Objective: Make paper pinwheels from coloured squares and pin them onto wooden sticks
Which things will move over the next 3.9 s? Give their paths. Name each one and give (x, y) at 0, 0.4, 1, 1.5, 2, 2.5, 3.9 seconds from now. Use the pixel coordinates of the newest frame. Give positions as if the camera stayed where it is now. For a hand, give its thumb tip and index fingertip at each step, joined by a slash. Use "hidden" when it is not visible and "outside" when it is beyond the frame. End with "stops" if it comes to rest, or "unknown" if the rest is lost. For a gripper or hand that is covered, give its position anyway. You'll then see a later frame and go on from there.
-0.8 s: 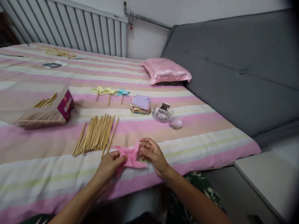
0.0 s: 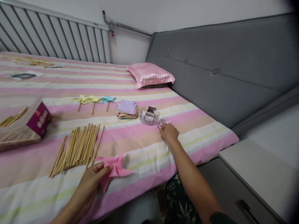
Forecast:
right hand: (162, 129)/(162, 126) (163, 130)/(163, 128) (162, 126)/(161, 125) (162, 127)/(161, 126) (163, 126)/(163, 125) (166, 125)/(164, 123) (139, 146)/(137, 146)

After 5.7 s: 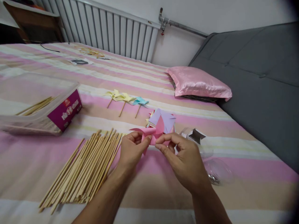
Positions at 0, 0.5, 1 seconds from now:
right hand: (159, 143)/(157, 144) (153, 144)/(152, 142) (154, 141)/(153, 140)

